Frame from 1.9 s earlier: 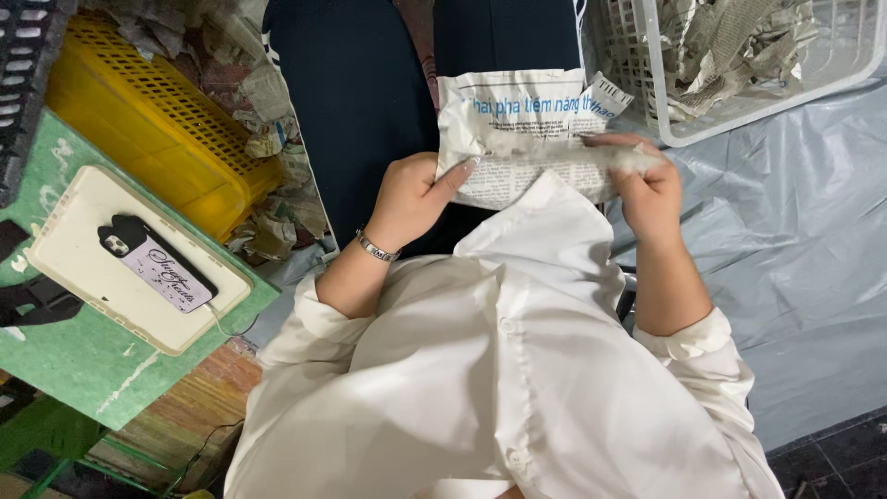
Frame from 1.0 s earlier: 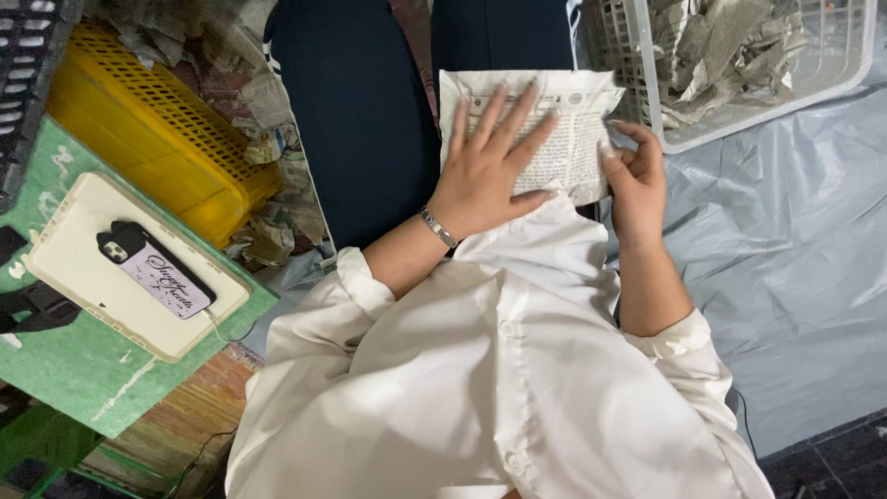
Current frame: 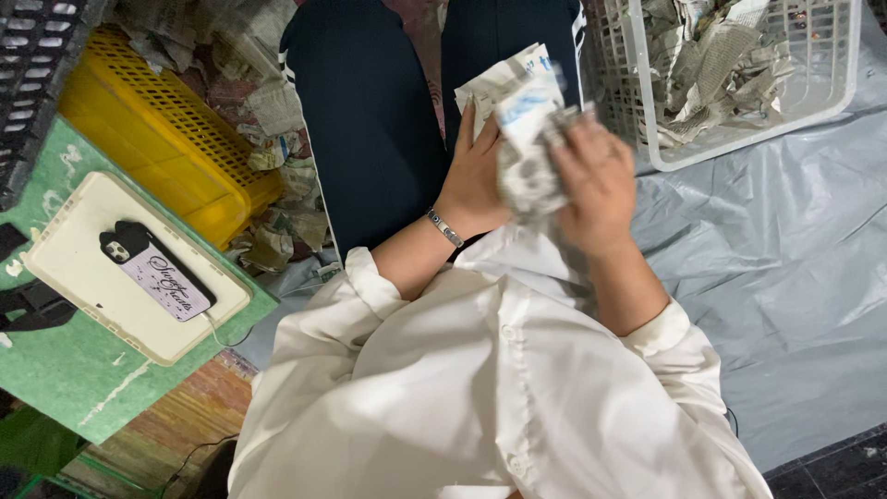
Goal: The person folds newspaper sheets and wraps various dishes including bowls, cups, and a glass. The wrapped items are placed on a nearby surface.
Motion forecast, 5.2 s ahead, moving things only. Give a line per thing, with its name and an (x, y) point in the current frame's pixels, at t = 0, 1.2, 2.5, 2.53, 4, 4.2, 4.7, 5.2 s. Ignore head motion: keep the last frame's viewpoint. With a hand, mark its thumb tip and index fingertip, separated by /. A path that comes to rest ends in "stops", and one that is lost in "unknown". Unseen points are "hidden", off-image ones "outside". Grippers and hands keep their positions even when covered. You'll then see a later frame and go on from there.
newspaper sheet with blue print: (524, 132) (521, 131) (523, 130) (522, 129) outside outside outside outside
left hand: (543, 189)/(541, 126) (520, 207)/(531, 120) (503, 128)/(469, 106) (504, 129)/(467, 98) outside outside outside outside
right hand: (561, 173)/(559, 141) (602, 162)/(566, 152) (555, 122)/(579, 119) (554, 123)/(580, 117) outside outside outside outside

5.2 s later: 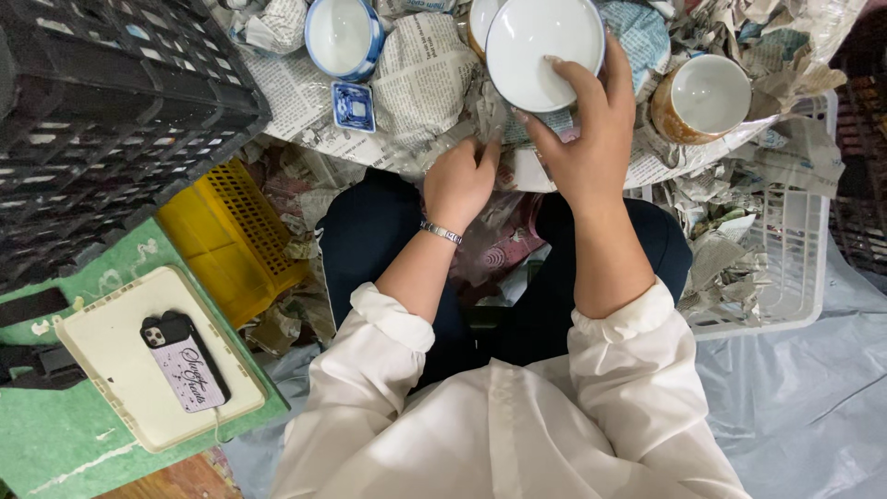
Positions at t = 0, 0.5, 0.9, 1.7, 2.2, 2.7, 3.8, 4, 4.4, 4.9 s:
newspaper sheet with blue print: (502, 116) (500, 116) (507, 122) (501, 110) (496, 110) (498, 137) stops
white blue-rimmed bowl on a clear glass: (545, 51) (558, 66) (559, 66) (556, 64) (556, 69) (548, 87) stops
left hand: (497, 140)/(482, 160) (511, 152)/(502, 106) (484, 126)/(500, 86) (534, 157)/(503, 96) (537, 158)/(496, 91) (509, 182)/(488, 116) (470, 133)/(424, 64) (451, 135)/(404, 67) (452, 133)/(396, 71) (449, 134)/(410, 77)
right hand: (528, 120)/(560, 65) (539, 113)/(598, 95) (537, 112)/(595, 93) (530, 122)/(590, 90) (522, 133)/(582, 83) (545, 166)/(637, 74) (578, 152)/(659, 109) (576, 153)/(658, 114) (543, 150)/(610, 108) (556, 143)/(621, 105)

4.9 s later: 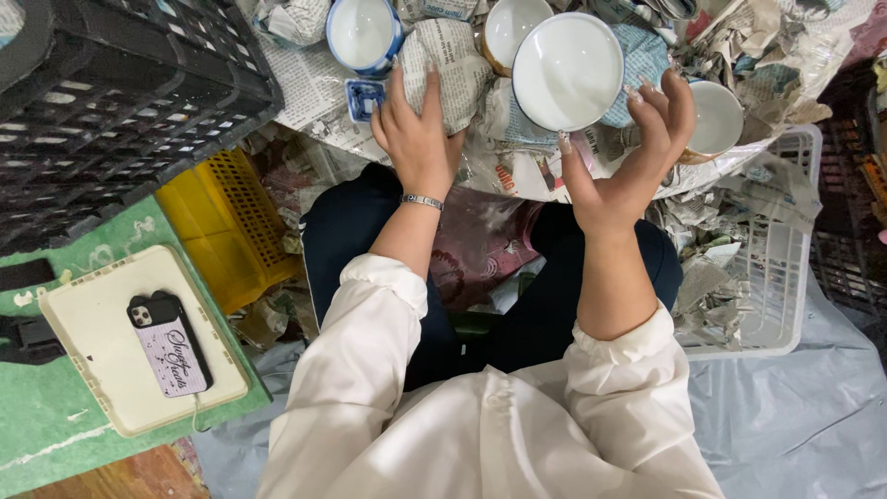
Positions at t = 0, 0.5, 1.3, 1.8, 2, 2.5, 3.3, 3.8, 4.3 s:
newspaper sheet with green picture and red lettering: (443, 72) (439, 66) (449, 64) (454, 62) (454, 65) (458, 65) (346, 71) (302, 84) (288, 99)
left hand: (463, 129)/(432, 68) (458, 117)/(423, 64) (453, 106)/(421, 66) (446, 105)/(422, 67) (434, 100)/(419, 69) (450, 112)/(408, 69) (318, 104)/(331, 97) (254, 139)/(248, 124) (246, 161)/(234, 139)
right hand: (570, 137)/(636, 101) (579, 136)/(646, 106) (474, 122)/(479, 111) (479, 118)/(467, 105) (483, 126)/(469, 115) (484, 127)/(461, 97) (483, 130)/(471, 116) (481, 135)/(471, 126) (478, 149)/(485, 135)

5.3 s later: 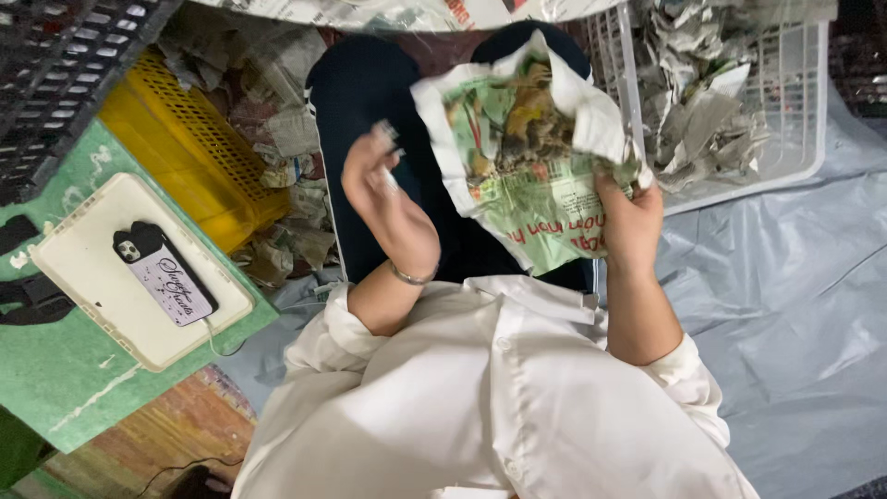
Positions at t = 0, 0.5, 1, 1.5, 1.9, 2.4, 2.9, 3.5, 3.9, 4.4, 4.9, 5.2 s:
newspaper sheet with green picture and red lettering: (532, 150) (531, 177) (580, 186) (544, 212) (540, 209) (541, 198) (556, 188) (540, 190) (535, 183) (524, 178) (518, 167) (526, 166)
left hand: (384, 178)/(374, 146) (518, 270)/(557, 196) (540, 258)/(578, 180) (465, 241)/(516, 226) (483, 257)/(534, 221) (466, 241)/(540, 219) (488, 210)/(523, 209) (495, 207)/(498, 152) (478, 185)/(479, 145) (457, 168)/(450, 141) (536, 242)/(573, 269) (567, 201)/(596, 167)
right hand: (600, 175)/(611, 153) (602, 199)/(648, 151) (678, 141)/(668, 127) (632, 218)/(632, 232) (603, 247)/(592, 236) (603, 225)/(585, 208) (620, 222)/(596, 196) (608, 235)/(601, 207) (604, 255)/(609, 207) (606, 228)/(611, 195) (627, 210)/(619, 205) (596, 206)/(618, 169)

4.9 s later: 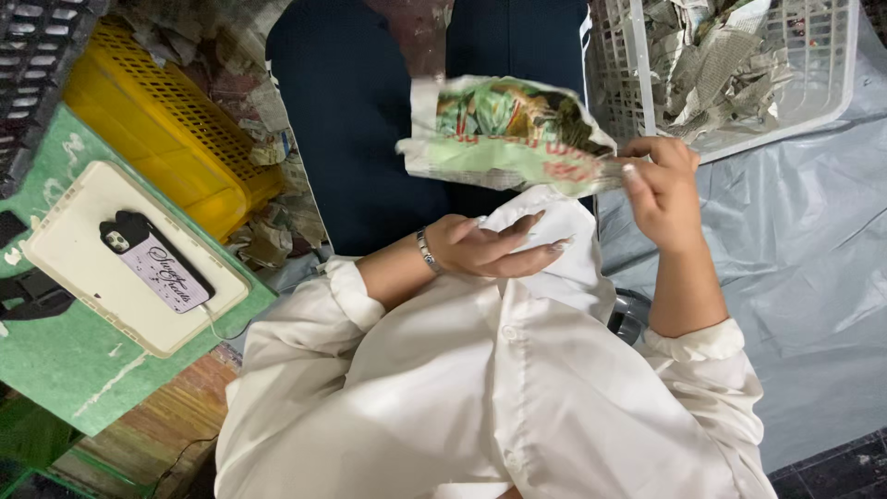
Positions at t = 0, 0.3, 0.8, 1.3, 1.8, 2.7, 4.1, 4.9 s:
newspaper sheet with green picture and red lettering: (507, 134) (513, 133) (530, 121) (519, 115) (575, 109) (501, 119) (519, 140) (519, 149)
left hand: (524, 217)/(562, 246) (558, 171)/(585, 132) (569, 146)/(560, 68) (569, 125)/(546, 55) (566, 168)/(560, 88) (469, 188)/(422, 82) (517, 198)/(499, 86) (523, 221)/(524, 104)
right hand: (627, 175)/(618, 171) (593, 173)/(617, 130) (630, 125)/(617, 129) (585, 176)/(592, 150) (679, 104)/(667, 86) (495, 209)/(479, 148) (548, 177)/(516, 163) (533, 165)/(547, 134)

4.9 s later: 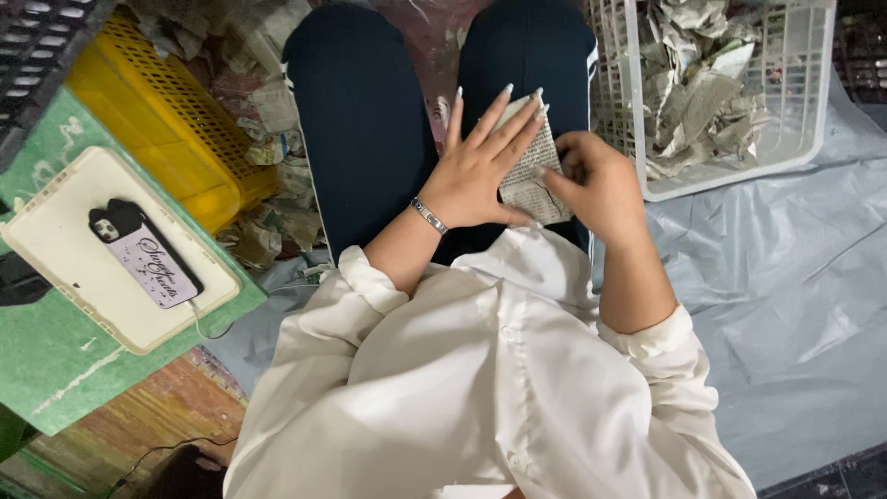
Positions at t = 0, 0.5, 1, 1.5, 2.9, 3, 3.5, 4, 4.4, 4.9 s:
newspaper sheet with green picture and red lettering: (529, 161) (543, 162) (531, 138) (528, 153) outside outside outside outside outside outside
left hand: (528, 230)/(537, 118) (526, 190)/(534, 158) (512, 158)/(504, 150) (513, 155)/(492, 97) outside outside outside outside outside outside
right hand: (543, 176)/(557, 147) (572, 180)/(559, 161) (537, 153)/(554, 143) (534, 160)/(568, 139) outside outside outside outside outside outside

